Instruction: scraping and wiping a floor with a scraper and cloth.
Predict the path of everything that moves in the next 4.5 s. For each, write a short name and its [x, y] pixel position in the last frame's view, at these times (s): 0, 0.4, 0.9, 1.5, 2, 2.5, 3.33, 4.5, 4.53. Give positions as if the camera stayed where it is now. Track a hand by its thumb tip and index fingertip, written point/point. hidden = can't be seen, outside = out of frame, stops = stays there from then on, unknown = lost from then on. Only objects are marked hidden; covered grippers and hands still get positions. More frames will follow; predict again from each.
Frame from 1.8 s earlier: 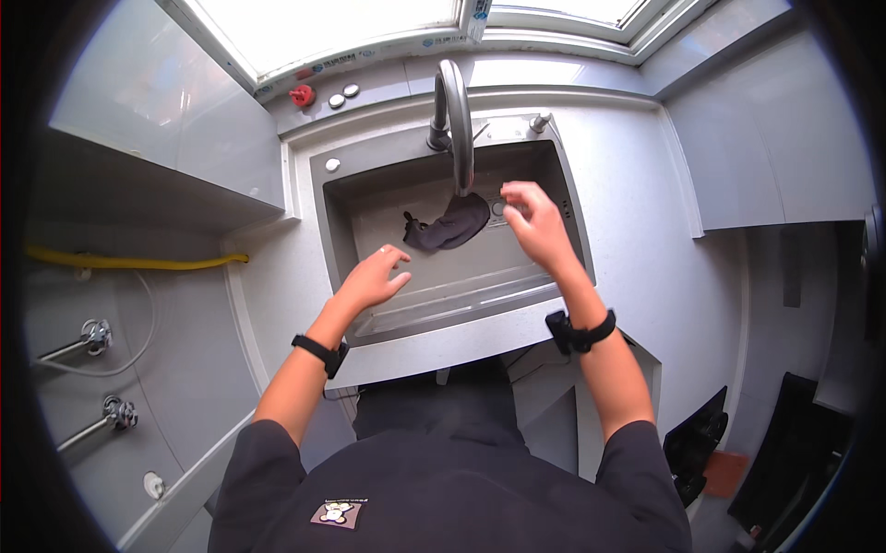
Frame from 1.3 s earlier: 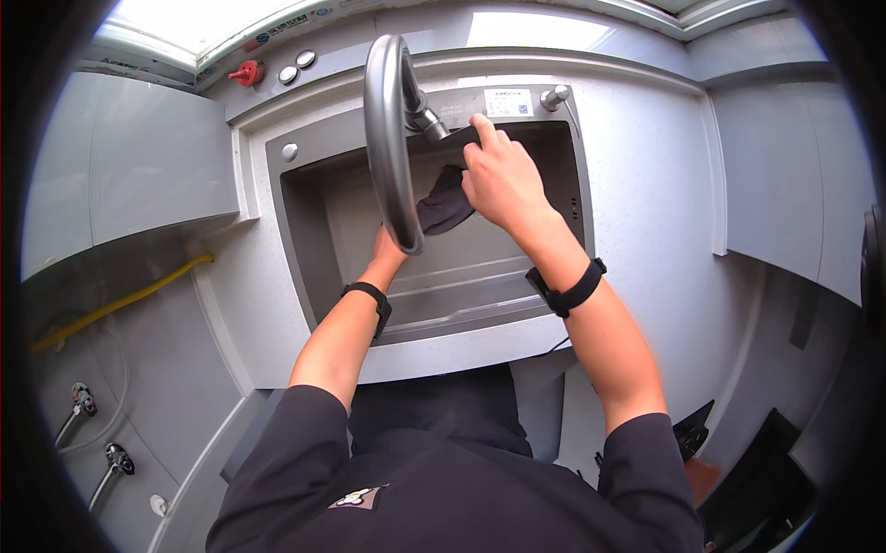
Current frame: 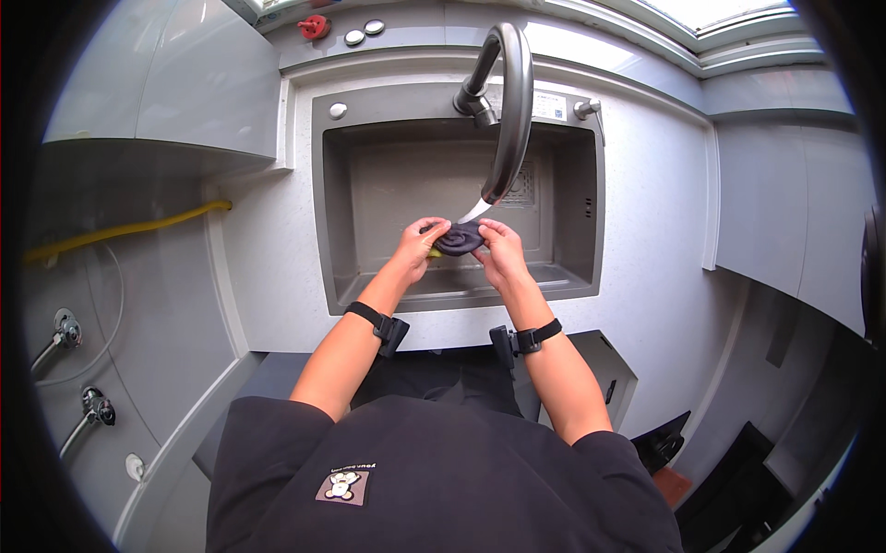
grey and yellow cloth: [458, 239] [429, 208] [449, 205] [455, 231] [441, 228] [480, 227] [446, 216] [467, 207] [471, 207]
left hand: [450, 224]/[446, 220] [392, 238]/[395, 225] [477, 244]/[476, 213] [441, 233]/[438, 227] [406, 225]/[416, 216] [439, 218]/[437, 214] [405, 215]/[400, 212] [429, 194]/[420, 193] [434, 195]/[425, 194]
right hand: [481, 226]/[480, 219] [470, 199]/[473, 191] [487, 229]/[486, 209] [472, 215]/[471, 217] [472, 216]/[470, 222] [518, 206]/[508, 217] [495, 199]/[487, 198] [504, 194]/[500, 199] [508, 195]/[505, 200]

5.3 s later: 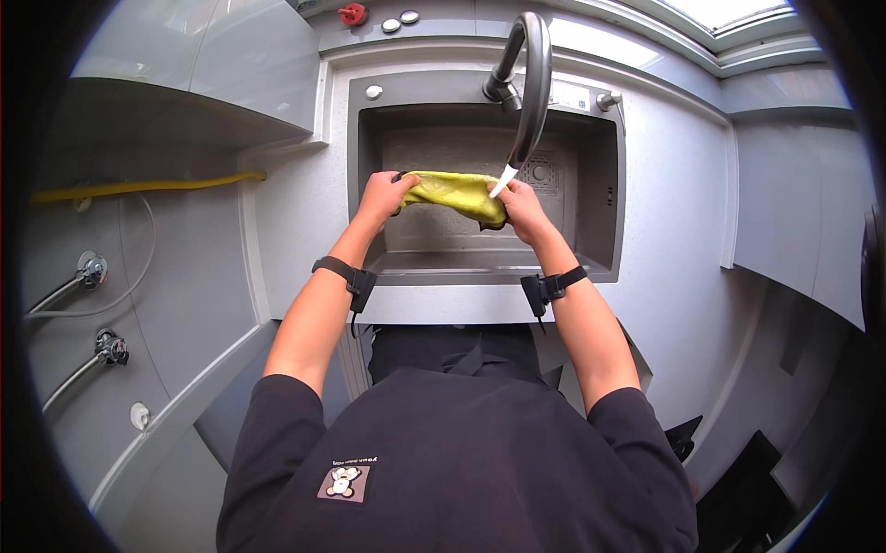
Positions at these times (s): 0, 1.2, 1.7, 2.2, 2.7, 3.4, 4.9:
grey and yellow cloth: [454, 195] [450, 176] [501, 189] [490, 206] [480, 189] [507, 208] [513, 204]
left hand: [416, 178]/[411, 191] [408, 158]/[401, 163] [455, 190]/[461, 184] [431, 218]/[436, 213] [428, 186]/[430, 174] [466, 195]/[467, 195] [462, 174]/[478, 175]
right hand: [489, 186]/[486, 186] [496, 161]/[489, 162] [554, 199]/[548, 190] [540, 234]/[539, 228] [535, 206]/[530, 198] [560, 210]/[550, 204] [566, 218]/[561, 203]

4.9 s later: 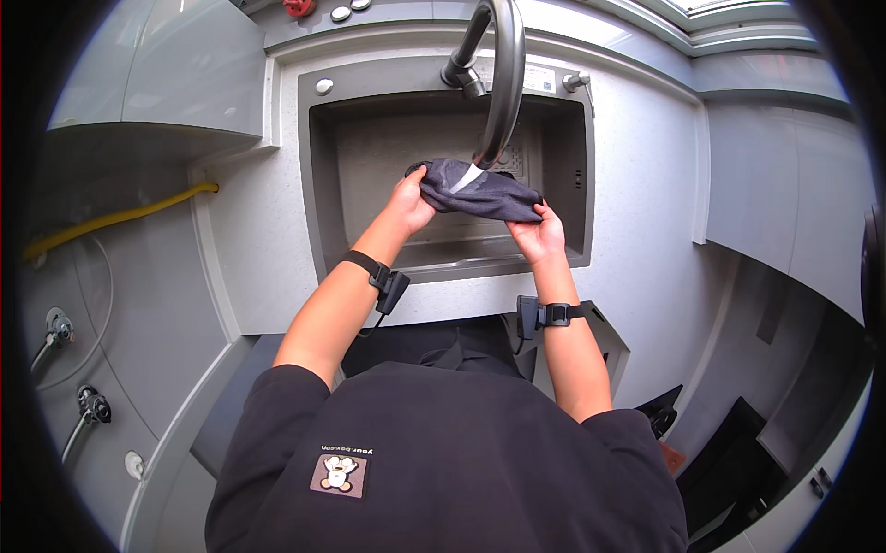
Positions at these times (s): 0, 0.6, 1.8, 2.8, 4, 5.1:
grey and yellow cloth: [479, 192] [451, 195] [447, 208] [403, 205] [412, 203] [424, 241]
left hand: [424, 165]/[440, 164] [397, 170]/[411, 175] [433, 191]/[446, 191] [397, 197]/[406, 181] [439, 175]/[435, 185] [399, 216]/[410, 221]
right hand: [535, 204]/[529, 188] [517, 188]/[503, 183] [469, 177]/[455, 173] [511, 86]/[515, 75] [390, 225]/[399, 220] [429, 264]/[443, 237]

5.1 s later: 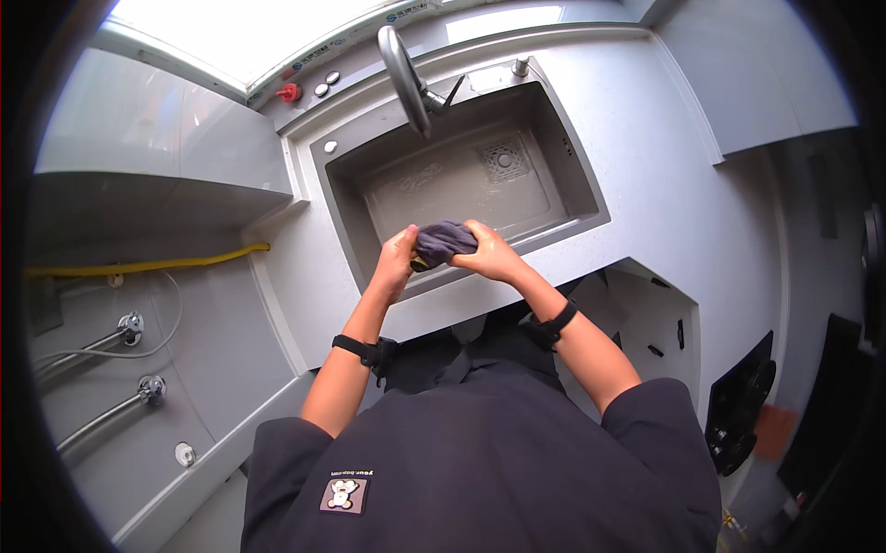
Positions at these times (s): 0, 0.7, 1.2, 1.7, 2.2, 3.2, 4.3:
grey and yellow cloth: [443, 243] [487, 438] [449, 497] [405, 499] [329, 481] [254, 375] [299, 301]
left hand: [414, 226]/[429, 232] [431, 423]/[442, 397] [414, 491]/[420, 486] [361, 475]/[367, 465] [258, 428]/[260, 426] [235, 382]/[239, 380] [283, 299]/[283, 293]
right hand: [450, 259]/[460, 236] [547, 446]/[543, 440] [505, 498]/[504, 491] [447, 515]/[442, 511] [326, 477]/[329, 479] [274, 379]/[272, 374] [320, 304]/[321, 299]

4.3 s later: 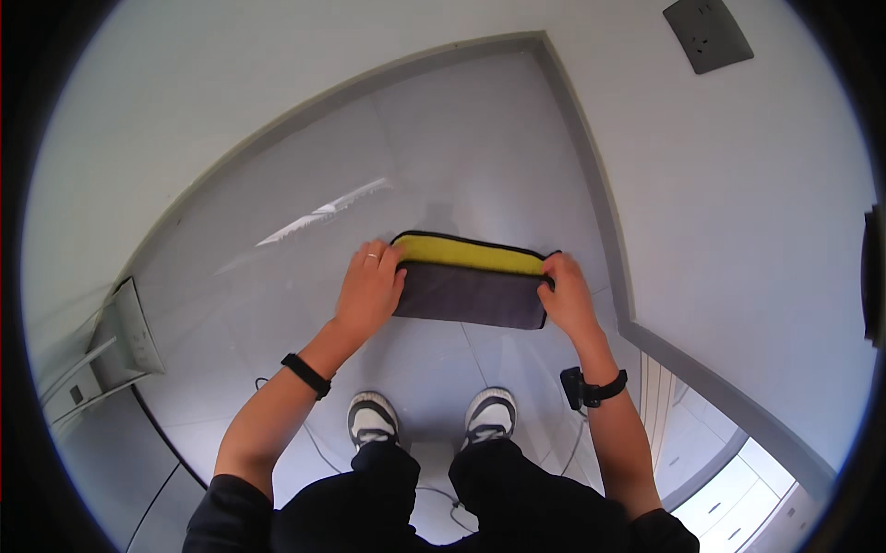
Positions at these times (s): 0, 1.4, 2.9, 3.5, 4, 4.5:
grey and yellow cloth: [471, 282] [484, 80] [335, 318] [474, 264] [504, 273] [540, 281]
left hand: [405, 277]/[409, 258] [475, 111]/[477, 74] [322, 368]/[318, 335] [442, 291]/[466, 257] [473, 292]/[498, 268] [371, 286]/[367, 247]
right hand: [541, 285]/[547, 273] [498, 97]/[511, 58] [360, 356]/[343, 308] [491, 318]/[509, 277] [523, 340]/[545, 308] [525, 259]/[526, 220]

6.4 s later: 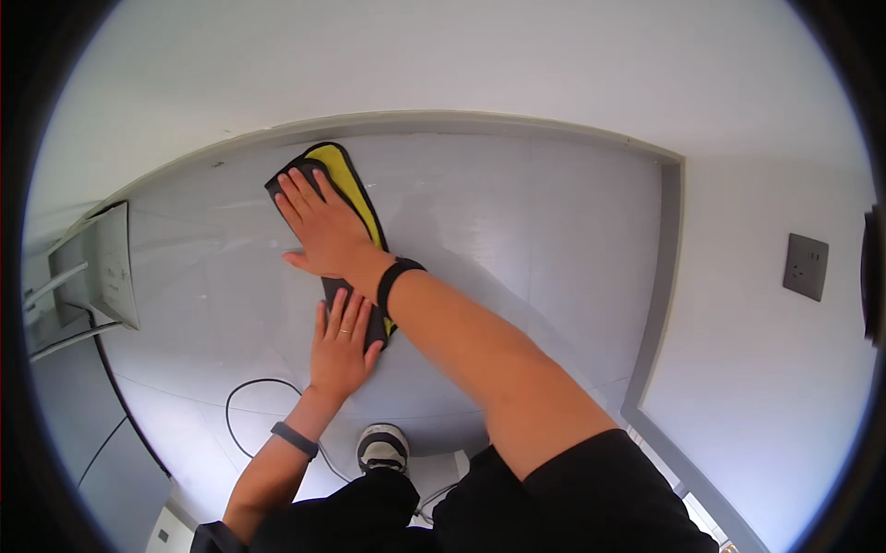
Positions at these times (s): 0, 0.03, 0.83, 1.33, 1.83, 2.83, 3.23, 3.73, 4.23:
grey and yellow cloth: [343, 242] [336, 242] [550, 274] [383, 243] [359, 242] [405, 216] [406, 221] [395, 219] [401, 207]
left hand: [383, 346]/[372, 303] [374, 346]/[361, 303] [509, 354]/[530, 317] [378, 343]/[371, 298] [188, 418]/[167, 391] [178, 380]/[171, 362] [208, 353]/[203, 334] [211, 374]/[210, 354] [235, 354]/[244, 334]
right hand: [289, 255]/[284, 194] [283, 256]/[276, 195] [528, 236]/[551, 196] [325, 224]/[337, 167] [317, 213]/[321, 165] [387, 172]/[404, 137] [428, 245]/[461, 217] [383, 247]/[399, 214] [355, 195]/[381, 160]

